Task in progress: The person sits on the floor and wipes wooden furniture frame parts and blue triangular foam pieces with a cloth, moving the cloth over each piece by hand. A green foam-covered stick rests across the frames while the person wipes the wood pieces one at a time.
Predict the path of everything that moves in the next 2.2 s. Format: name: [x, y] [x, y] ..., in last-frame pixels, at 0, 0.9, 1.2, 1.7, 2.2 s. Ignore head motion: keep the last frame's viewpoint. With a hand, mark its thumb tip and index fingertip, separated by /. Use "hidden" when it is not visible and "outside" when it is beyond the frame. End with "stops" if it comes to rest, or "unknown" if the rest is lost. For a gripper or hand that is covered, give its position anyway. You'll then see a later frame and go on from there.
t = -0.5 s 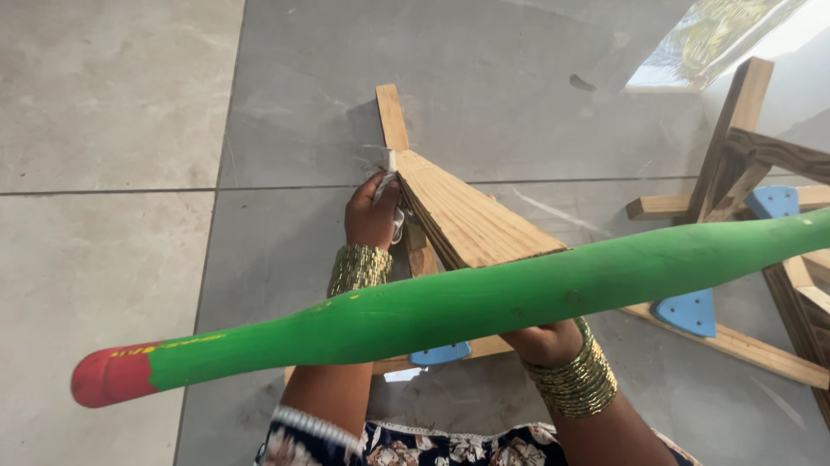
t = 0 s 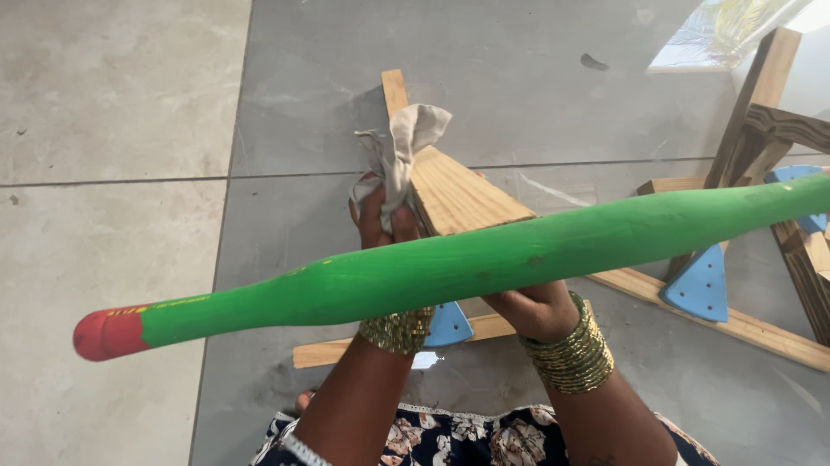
off-white wiping cloth: [401, 153] [386, 139] [385, 164] [429, 255] [435, 250]
left hand: [405, 205]/[390, 182] [392, 181]/[387, 165] [390, 168]/[384, 160] [414, 261]/[412, 225] [433, 308]/[436, 288]
right hand: [483, 281]/[474, 265] [474, 277]/[466, 263] [471, 275]/[461, 260] [430, 283]/[441, 214] [439, 287]/[429, 256]

